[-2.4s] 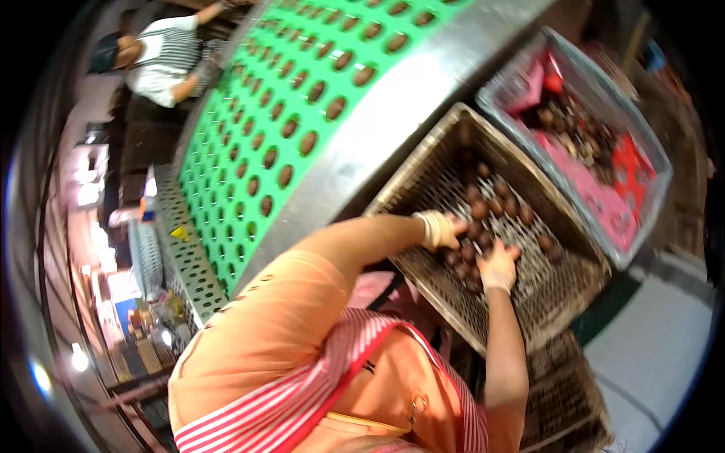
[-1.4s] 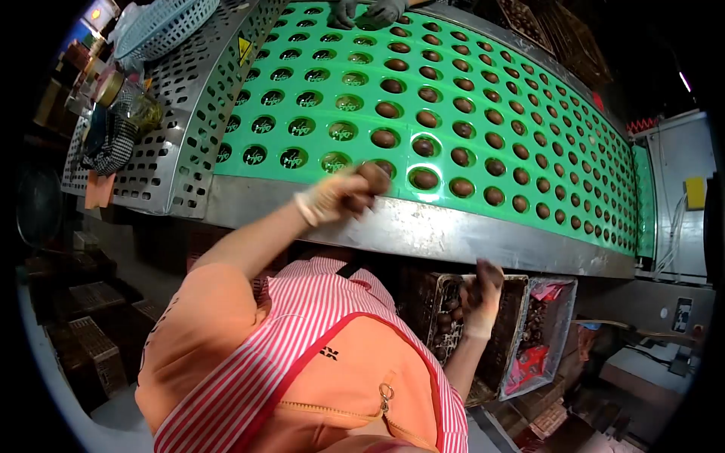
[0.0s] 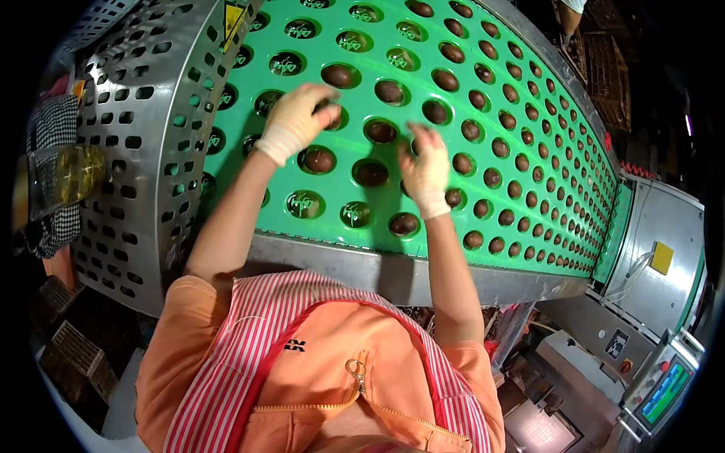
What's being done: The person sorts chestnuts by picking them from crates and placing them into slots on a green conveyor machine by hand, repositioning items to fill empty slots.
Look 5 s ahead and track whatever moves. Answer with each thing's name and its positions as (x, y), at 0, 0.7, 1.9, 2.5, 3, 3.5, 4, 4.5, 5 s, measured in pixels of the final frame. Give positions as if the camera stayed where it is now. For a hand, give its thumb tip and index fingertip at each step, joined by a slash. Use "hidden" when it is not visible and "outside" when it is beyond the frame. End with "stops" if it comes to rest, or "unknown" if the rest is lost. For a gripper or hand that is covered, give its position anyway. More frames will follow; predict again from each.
handful of brown chestnuts: hidden (463, 352) (443, 324) (443, 322) (437, 326) (461, 362) (250, 227) (257, 160) (266, 119)
handful of brown chestnuts: hidden (447, 367) (425, 337) (414, 324) (443, 369) (452, 379) (438, 336) (328, 246) (374, 203)
left hand: (338, 114)/(336, 95) (392, 159)/(401, 134) (419, 322)/(425, 321) (427, 319)/(433, 315) (423, 323)/(431, 319) (446, 364)/(461, 353) (276, 217)/(259, 189) (274, 151)/(261, 139) (335, 134)/(326, 95)
right hand: (398, 150)/(405, 126) (429, 305)/(440, 298) (406, 333)/(417, 327) (414, 315)/(416, 307) (443, 370)/(443, 353) (464, 385)/(465, 368) (415, 302)/(439, 282) (335, 231)/(321, 207) (400, 169)/(377, 158)

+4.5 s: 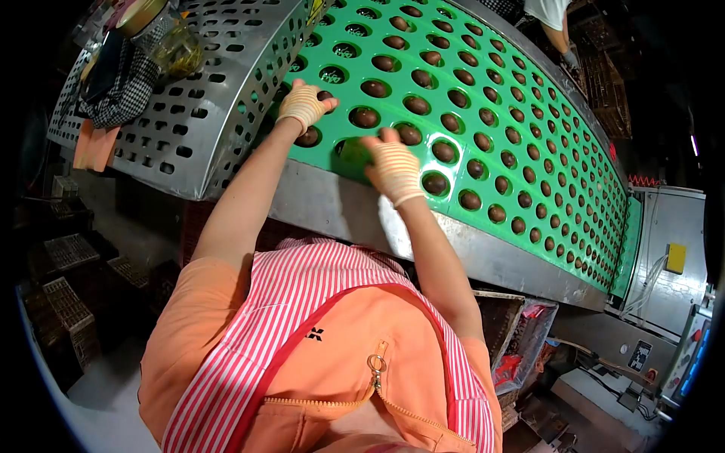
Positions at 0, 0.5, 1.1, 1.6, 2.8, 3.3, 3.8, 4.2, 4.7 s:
handful of brown chestnuts: (321, 100) (336, 68) hidden hidden hidden hidden hidden hidden hidden
handful of brown chestnuts: (379, 147) (419, 115) (417, 153) hidden hidden hidden hidden hidden hidden
handful of brown chestnuts: hidden hidden hidden hidden (464, 323) (459, 314) (470, 300) (465, 296) (468, 311)
left hand: (333, 101)/(322, 94) (386, 85)/(381, 60) (358, 55)/(352, 37) (382, 149)/(387, 126) (447, 341)/(458, 337) (447, 317)/(452, 324) (459, 309)/(469, 304) (462, 300)/(465, 298) (459, 315)/(469, 309)
right hand: (378, 165)/(369, 141) (435, 112)/(415, 110) (408, 162)/(411, 143) (425, 219)/(439, 204) (432, 346)/(445, 340) (437, 341)/(450, 336) (444, 334)/(445, 336) stops

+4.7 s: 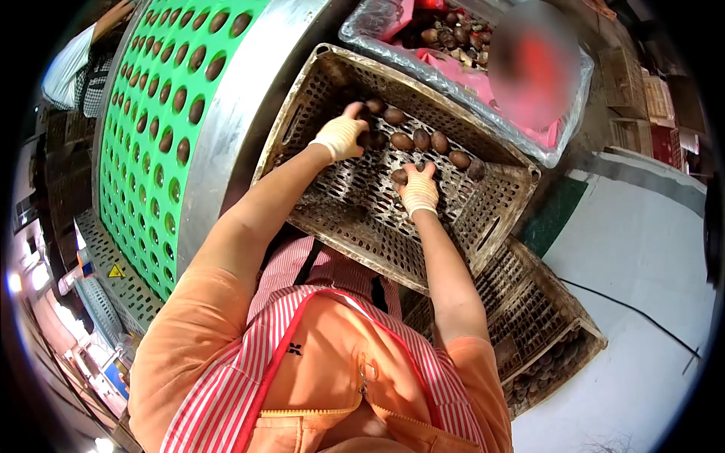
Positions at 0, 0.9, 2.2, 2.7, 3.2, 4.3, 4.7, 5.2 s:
handful of brown chestnuts: (362, 131) (147, 203) (139, 150) hidden hidden hidden hidden hidden
handful of brown chestnuts: (410, 174) (247, 121) (152, 127) hidden hidden hidden hidden hidden
handful of brown chestnuts: hidden hidden hidden hidden (374, 117) (357, 107) (364, 118) (242, 162)
handful of brown chestnuts: (450, 152) hidden hidden hidden (431, 150) (439, 161) (441, 170) (399, 168)
left hand: (358, 152)/(364, 126) (158, 210)/(152, 190) (140, 150)/(134, 136) (146, 120)/(135, 112) (199, 95)/(195, 81) (366, 108)/(358, 93) (366, 114)/(350, 98) (237, 197)/(240, 151)
right hand: (401, 172)/(417, 165) (227, 138)/(246, 102) (155, 137)/(147, 131) (211, 154)/(204, 141) (409, 166)/(422, 150) (420, 168)/(436, 153) (427, 179)/(437, 160) (398, 147)/(405, 137)

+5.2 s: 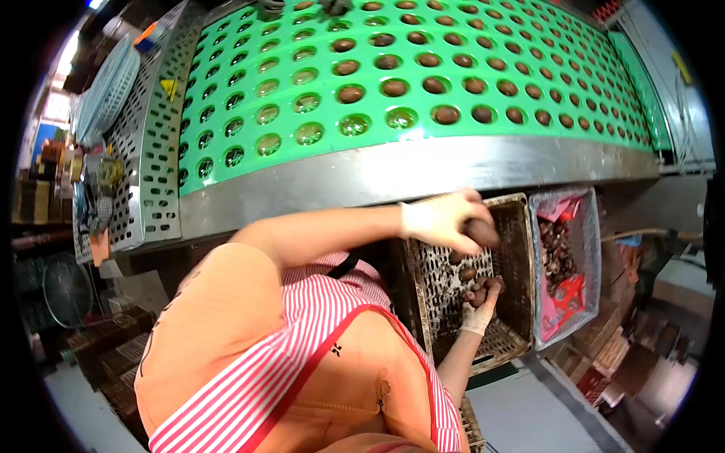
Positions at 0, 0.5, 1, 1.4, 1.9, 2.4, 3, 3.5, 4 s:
handful of brown chestnuts: (479, 232) (261, 121) (258, 82) (261, 86) hidden hidden hidden hidden hidden
handful of brown chestnuts: (483, 292) (301, 90) (301, 62) (287, 71) hidden hidden hidden hidden hidden
pair of brown chestnuts: (462, 265) (462, 265) (462, 265) (462, 265) (462, 265) (462, 265) (471, 266) (355, 125) hidden
dark brown chestnut: hidden hidden hidden hidden hidden (491, 289) (475, 277) (496, 242) (374, 110)
left hand: (469, 252)/(484, 224) (266, 132)/(262, 111) (264, 77)/(263, 63) (265, 77)/(270, 59) (282, 111)/(279, 88) (374, 134)/(378, 114) (467, 275)/(472, 269) (367, 133)/(377, 116) (258, 176)/(255, 153)
right hand: (498, 285)/(494, 277) (304, 101)/(307, 83) (311, 71)/(308, 70) (313, 55)/(305, 38) (302, 135)/(301, 118) (492, 287)/(499, 289) (466, 275)/(473, 269) (486, 243)/(505, 231) (349, 118)/(353, 98)

